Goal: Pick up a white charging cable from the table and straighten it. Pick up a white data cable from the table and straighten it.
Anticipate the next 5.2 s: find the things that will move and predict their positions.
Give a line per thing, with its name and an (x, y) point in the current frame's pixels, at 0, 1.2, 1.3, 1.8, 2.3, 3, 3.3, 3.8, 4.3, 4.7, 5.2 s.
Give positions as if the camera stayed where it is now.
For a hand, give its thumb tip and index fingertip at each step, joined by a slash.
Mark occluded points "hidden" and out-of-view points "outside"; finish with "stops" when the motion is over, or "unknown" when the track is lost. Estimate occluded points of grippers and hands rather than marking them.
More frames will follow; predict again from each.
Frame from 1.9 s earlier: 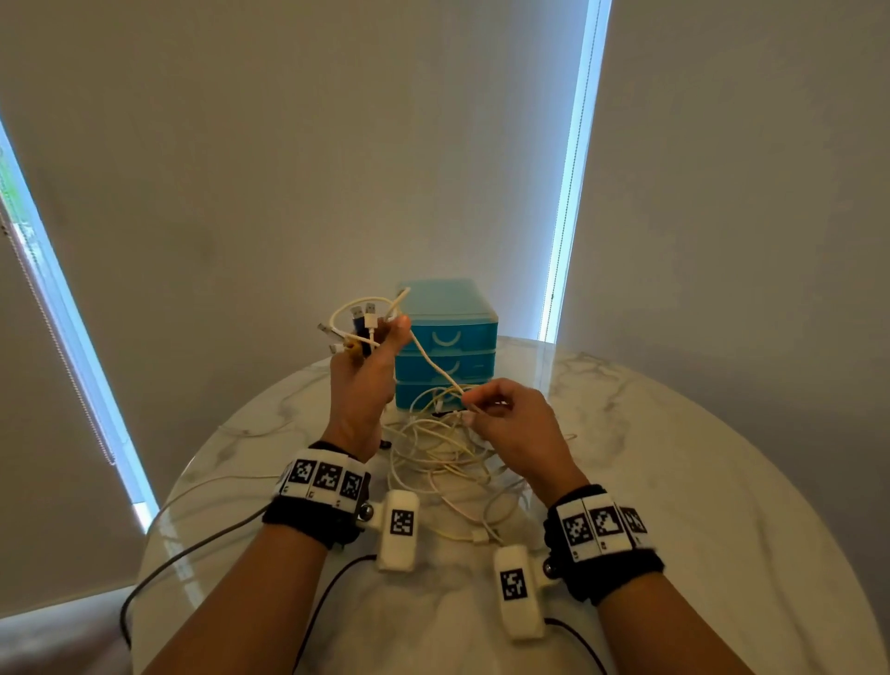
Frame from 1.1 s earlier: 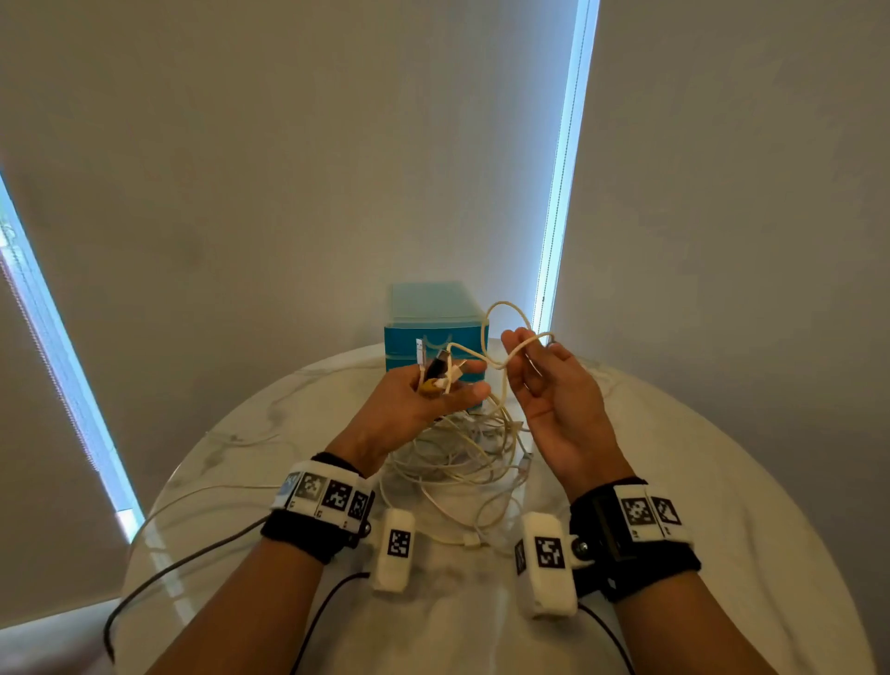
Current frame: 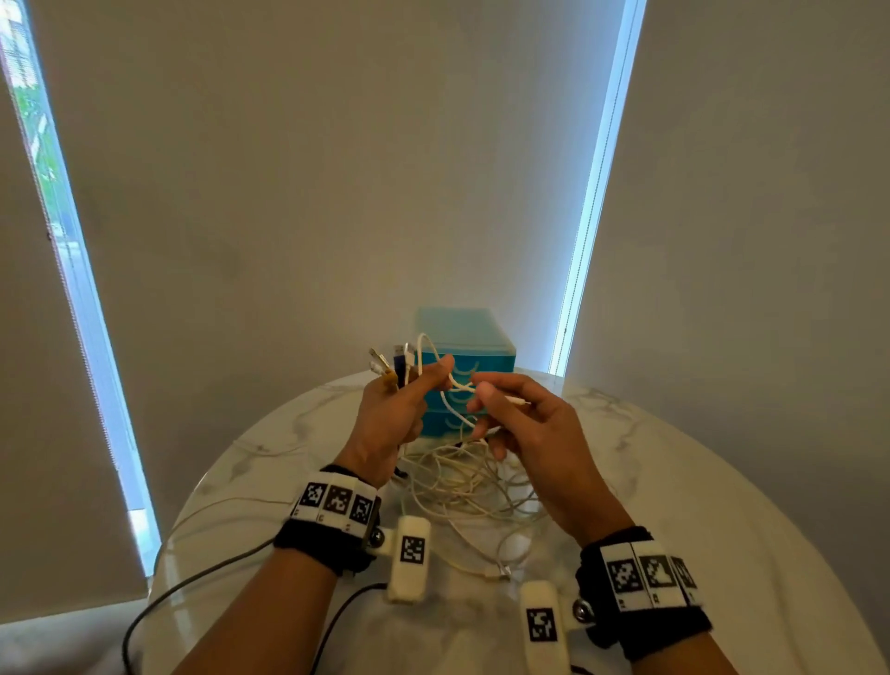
bundle of USB cables: (399, 367) (245, 266) (282, 296) (453, 475) (451, 470) (449, 314) (492, 365) (502, 386) (495, 389) (486, 419) (493, 416)
white charging cable: (456, 387) (194, 249) (217, 301) (428, 392) (475, 402) (466, 455) (476, 473) (472, 479) (465, 478) (449, 477) (452, 475)
left hand: (444, 358)/(445, 381) (251, 238)/(284, 268) (290, 285)/(314, 313) (456, 467)/(473, 459) (448, 457)/(474, 458) (484, 326)/(465, 338) (512, 390)/(509, 394) (503, 428)/(503, 422) (474, 438)/(490, 436) (456, 440)/(462, 458) (493, 438)/(495, 452)
right hand: (494, 390)/(484, 376) (448, 239)/(430, 225) (482, 276)/(461, 265) (483, 402)/(473, 405) (531, 390)/(520, 392) (493, 411)/(485, 412) (548, 366)/(523, 360) (529, 386)/(526, 372) (515, 402)/(514, 387) (504, 414)/(504, 377) (517, 401)/(515, 391)

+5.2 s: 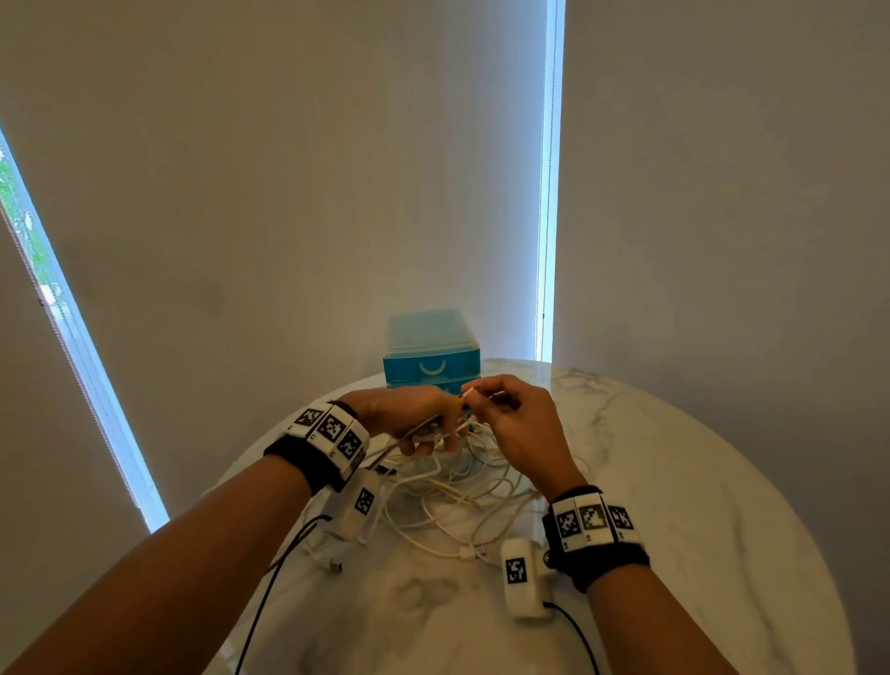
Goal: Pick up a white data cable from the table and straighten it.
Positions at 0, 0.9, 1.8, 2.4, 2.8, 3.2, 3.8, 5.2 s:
bundle of USB cables: (452, 411) (480, 407) (522, 320) (463, 333) (446, 317) (456, 364) (466, 411) (512, 409)
left hand: (455, 430)/(457, 443) (474, 356)/(500, 410) (344, 405)/(312, 408) (307, 446)/(299, 368) (399, 398)/(391, 404) (259, 407)/(246, 419) (294, 425)/(308, 407) (501, 398)/(502, 423)
right hand: (472, 394)/(470, 385) (498, 362)/(460, 378) (532, 242)/(543, 253) (486, 242)/(488, 281) (481, 216)/(486, 252) (536, 292)/(528, 321) (489, 350)/(476, 395) (548, 377)/(504, 378)

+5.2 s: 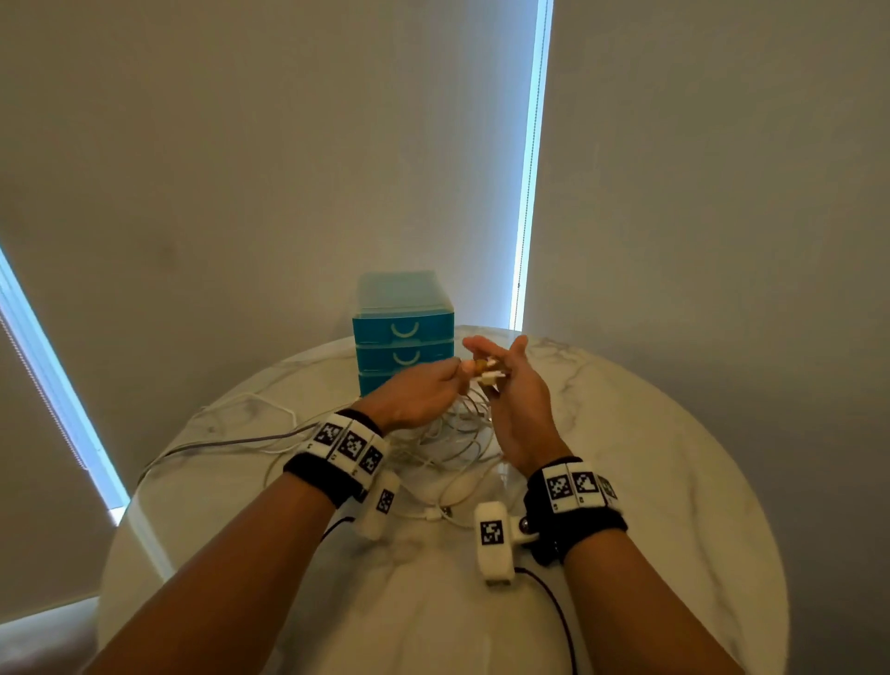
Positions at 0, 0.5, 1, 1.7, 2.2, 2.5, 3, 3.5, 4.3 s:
bundle of USB cables: (484, 373) (400, 335) (384, 346) (418, 357) (371, 331) (341, 329) (403, 342) stops
off-white data cable: (453, 445) (453, 445) (427, 400) (457, 407) (410, 397) (428, 314) (466, 333) (435, 347) (463, 334)
left hand: (473, 361)/(473, 386) (395, 330)/(415, 363) (402, 346)/(417, 362) (440, 363)/(434, 391) (396, 332)/(408, 344) (369, 322)/(387, 338) (432, 354)/(435, 365) (427, 347)/(431, 344) (426, 371)/(423, 351)
right hand: (521, 341)/(477, 341) (479, 397)/(476, 382) (426, 400)/(430, 390) (489, 357)/(468, 346) (421, 389)/(424, 398) (470, 362)/(456, 349) (460, 360)/(456, 345) (426, 387)/(426, 385) (509, 338)/(496, 334)

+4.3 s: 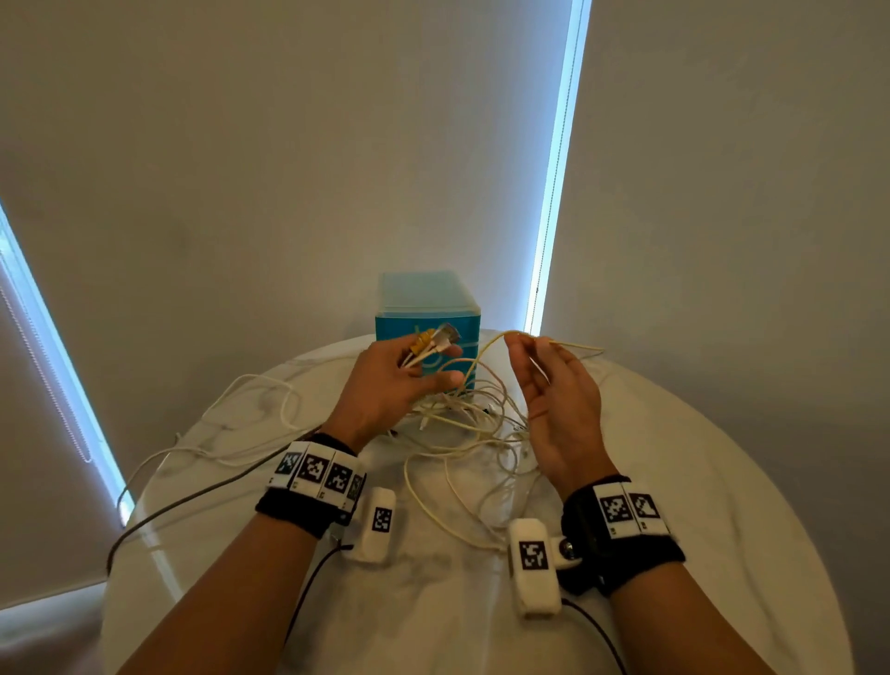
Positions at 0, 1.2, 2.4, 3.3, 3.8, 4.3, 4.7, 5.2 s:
bundle of USB cables: (428, 347) (430, 361) (436, 353) (445, 372) (402, 341) (399, 335) (412, 338) (423, 333)
off-white data cable: (501, 338) (505, 341) (517, 330) (502, 354) (450, 339) (440, 334) (445, 356) (494, 373)
left hand: (457, 375)/(453, 354) (457, 383)/(455, 384) (453, 354)/(463, 382) (473, 389)/(471, 382) (434, 347)/(431, 349) (432, 341)/(432, 356) (446, 350)/(446, 362) (395, 301)/(453, 338)
right hand: (546, 344)/(530, 339) (485, 363)/(478, 359) (582, 337)/(559, 335) (518, 355)/(519, 352) (467, 419)/(477, 396) (444, 406)/(456, 383) (432, 409)/(433, 383) (505, 343)/(507, 348)

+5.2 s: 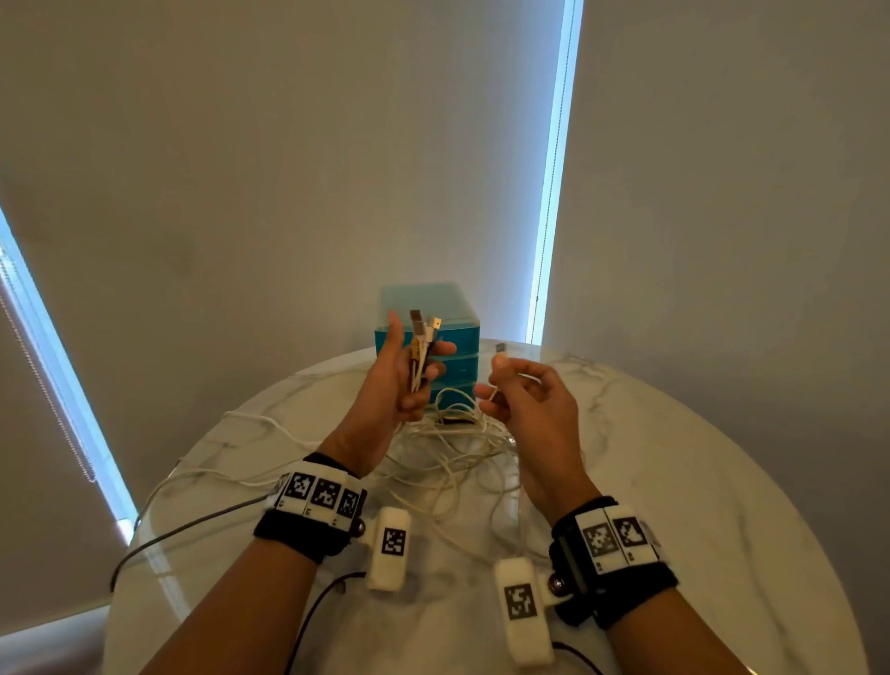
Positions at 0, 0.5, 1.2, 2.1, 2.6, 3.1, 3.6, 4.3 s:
bundle of USB cables: (421, 348) (472, 375) (503, 364) (500, 388) (534, 401) (475, 406) (523, 404) (506, 386)
off-white data cable: (494, 385) (466, 409) (464, 409) (494, 329) (466, 392) (466, 376) (477, 308) (473, 380)
left hand: (393, 317)/(452, 351) (449, 346)/(484, 376) (444, 322)/(492, 366) (436, 337)/(465, 334) (475, 370)/(470, 391) (468, 316)/(473, 384) (449, 301)/(463, 311) (491, 342)/(480, 371)
right hand: (504, 355)/(506, 361) (468, 374)/(478, 372) (511, 351)/(481, 351) (462, 378)/(459, 390) (540, 358)/(499, 371) (439, 390)/(445, 430) (512, 353)/(474, 366) (472, 379)/(477, 399)

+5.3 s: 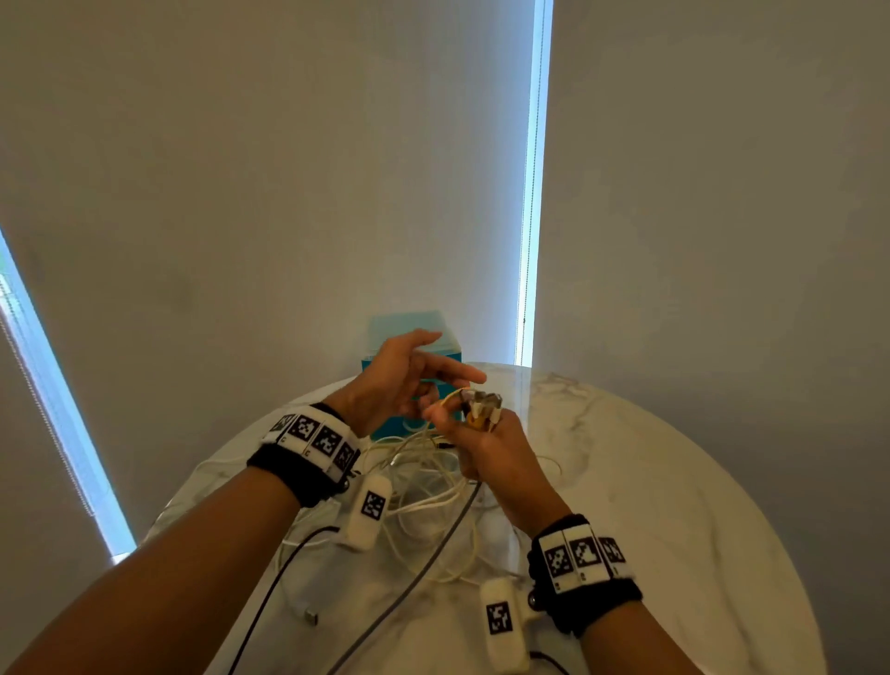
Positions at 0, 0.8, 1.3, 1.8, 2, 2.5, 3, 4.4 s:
bundle of USB cables: (480, 412) (520, 408) (520, 422) (492, 422) (466, 427) (421, 412) (496, 411) (413, 398)
off-white data cable: (442, 406) (428, 373) (407, 466) hidden hidden hidden hidden hidden
white data cable: hidden hidden (388, 515) (388, 515) (388, 515) (388, 515) (388, 515) (438, 459)
left hand: (441, 338)/(478, 381) (447, 339)/(444, 342) (188, 277)/(140, 284) (477, 508)/(478, 450) (432, 442)/(423, 457) (308, 344)/(268, 367) (445, 373)/(451, 403) (442, 400)/(445, 424)
right hand: (444, 407)/(437, 415) (486, 385)/(473, 402) (516, 370)/(509, 404) (499, 368)/(514, 419) (522, 360)/(532, 411) (496, 364)/(498, 411) (520, 380)/(485, 418) (479, 434)/(475, 415)

